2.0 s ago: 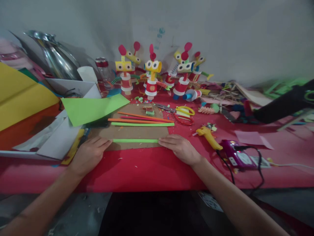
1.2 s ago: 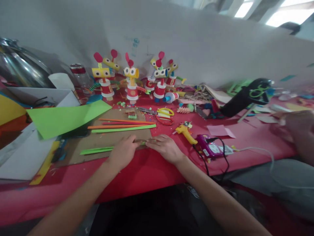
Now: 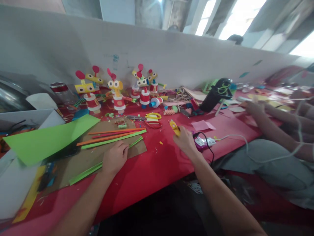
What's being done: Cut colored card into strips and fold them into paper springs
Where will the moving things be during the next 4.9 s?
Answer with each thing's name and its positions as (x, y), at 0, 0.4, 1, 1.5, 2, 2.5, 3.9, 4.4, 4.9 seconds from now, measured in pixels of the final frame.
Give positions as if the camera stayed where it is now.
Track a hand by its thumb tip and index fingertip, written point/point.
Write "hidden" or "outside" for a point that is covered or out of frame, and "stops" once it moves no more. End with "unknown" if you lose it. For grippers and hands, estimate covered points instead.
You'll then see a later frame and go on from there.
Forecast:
folded green paper strip: (107, 161) (106, 162) (107, 161) (107, 162) (106, 162) (107, 163) (115, 139) (112, 136) (115, 128)
yellow hot glue gun: (176, 129) (156, 142) (154, 140) (146, 145) (159, 138) (175, 135) (171, 131) stops
left hand: (127, 147)/(129, 148) (127, 146)/(128, 148) (127, 147)/(128, 149) (125, 148)/(128, 148) (124, 151)/(126, 152) (125, 151)/(126, 155) (124, 135)/(123, 137) (118, 133)/(118, 134) (114, 131)/(119, 132)
right hand: (174, 135)/(174, 131) (153, 145)/(154, 152) (151, 145)/(154, 148) (143, 150)/(146, 154) (155, 142)/(158, 144) (160, 138)/(157, 134) (139, 123)/(140, 124) (138, 124)/(139, 122) (150, 113)/(144, 119)

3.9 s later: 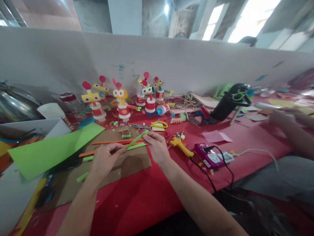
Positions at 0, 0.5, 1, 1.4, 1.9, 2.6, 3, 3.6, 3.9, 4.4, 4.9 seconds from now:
folded green paper strip: (117, 153) (114, 150) (117, 141) (127, 135) (139, 135) (142, 140) (140, 142) (140, 143) (137, 143) (133, 145) (126, 145)
left hand: (126, 148)/(126, 150) (121, 145)/(121, 146) (116, 144)/(121, 145) (119, 144)/(124, 137) (130, 149)/(132, 152) (129, 151)/(131, 150) (128, 150)/(130, 151) (131, 150)/(133, 149) (127, 149)/(130, 149) (125, 150)/(125, 149) (119, 147)/(122, 147)
right hand: (143, 136)/(144, 136) (142, 137)/(143, 134) (155, 125)/(149, 130) (131, 152)/(132, 153) (129, 153)/(130, 148) (135, 144)/(135, 145) (133, 146)/(134, 145) (133, 145)/(135, 147) (133, 146)/(135, 146) (137, 141)/(139, 141) (135, 146)/(136, 144)

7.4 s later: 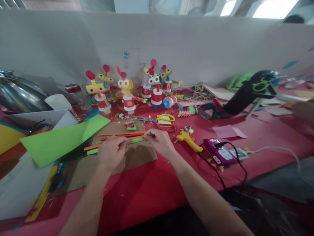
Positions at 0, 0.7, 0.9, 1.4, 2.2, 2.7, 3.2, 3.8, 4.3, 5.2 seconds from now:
folded green paper strip: (130, 142) (123, 162) (123, 159) (119, 166) (118, 166) (117, 167) (119, 166) stops
yellow hot glue gun: (188, 139) (188, 139) (185, 138) (189, 137) (149, 165) (142, 167) (162, 156) (172, 149) (157, 157) (183, 142)
left hand: (128, 141)/(128, 143) (121, 166)/(129, 158) (124, 163)/(131, 155) (106, 176)/(110, 164) (113, 169)/(116, 168) (114, 169)/(116, 168) (113, 170)/(116, 168) (114, 170)/(116, 168) (114, 170)/(116, 169) (111, 170)/(114, 168)
right hand: (144, 136)/(143, 139) (163, 142)/(155, 139) (186, 142)/(186, 134) (190, 144)/(190, 137) (145, 170)/(148, 175) (138, 173)/(143, 178) (157, 160)/(161, 166) (165, 152)/(170, 160) (151, 163)/(157, 169) (177, 144)/(181, 145)

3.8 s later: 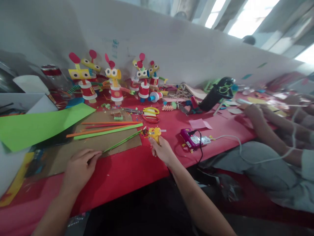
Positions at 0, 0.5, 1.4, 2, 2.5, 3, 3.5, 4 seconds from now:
folded green paper strip: (105, 151) (105, 152) (107, 150) (130, 108) (128, 116) (128, 116) (126, 120) (125, 119)
yellow hot glue gun: (155, 134) (141, 140) (164, 129) (167, 126) stops
left hand: (100, 154)/(102, 153) (100, 154)/(102, 154) (97, 154)/(100, 153) (117, 119)/(117, 126) (119, 126)/(119, 127) (115, 128)/(116, 130) (113, 128)/(116, 130) (114, 127)/(115, 126)
right hand: (149, 138)/(152, 144) (136, 146)/(141, 151) (159, 132)/(163, 133) (118, 119)/(117, 119) (119, 124)/(119, 126) (124, 119)/(125, 122) stops

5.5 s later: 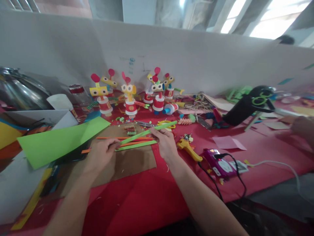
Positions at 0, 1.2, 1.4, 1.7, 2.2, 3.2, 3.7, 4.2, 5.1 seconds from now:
folded green paper strip: (133, 138) (130, 142) (123, 141) (101, 139) (86, 150) (77, 155) (77, 157) (77, 158) (99, 137)
left hand: (119, 143)/(120, 144) (130, 145)/(129, 141) (123, 141)/(120, 141) (112, 136)/(106, 137) (124, 140)/(121, 136) (132, 146)/(131, 144) (132, 146)/(132, 145) (135, 147)/(131, 146) (110, 135)/(106, 137)
right hand: (151, 128)/(153, 132) (135, 142)/(135, 142) (142, 135)/(141, 138) (152, 128)/(153, 129) (137, 142)/(139, 134) (135, 146)/(135, 146) (136, 146)/(135, 149) (135, 148)/(134, 145) (139, 144)/(139, 146)

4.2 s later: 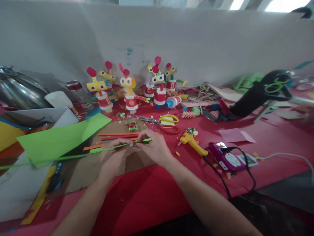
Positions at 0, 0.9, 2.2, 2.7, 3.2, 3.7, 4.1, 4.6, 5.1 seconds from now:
folded green paper strip: (76, 157) (99, 135) (97, 137) (98, 137) (96, 135) (108, 136) (109, 160) (111, 164) (110, 166)
left hand: (135, 143)/(131, 142) (110, 132)/(106, 134) (114, 132)/(111, 130) (119, 135)/(117, 132) (123, 136)/(120, 133) (134, 146)/(133, 149) (134, 147)/(136, 144) (132, 145)/(133, 150) (133, 147)/(134, 151)
right hand: (136, 144)/(135, 141) (140, 140)/(140, 142) (148, 127)/(148, 126) (143, 131)/(143, 130) (136, 141)/(134, 139) (138, 140)/(137, 137) (139, 144)/(137, 136) (142, 140)/(141, 133) (145, 143)/(142, 134)

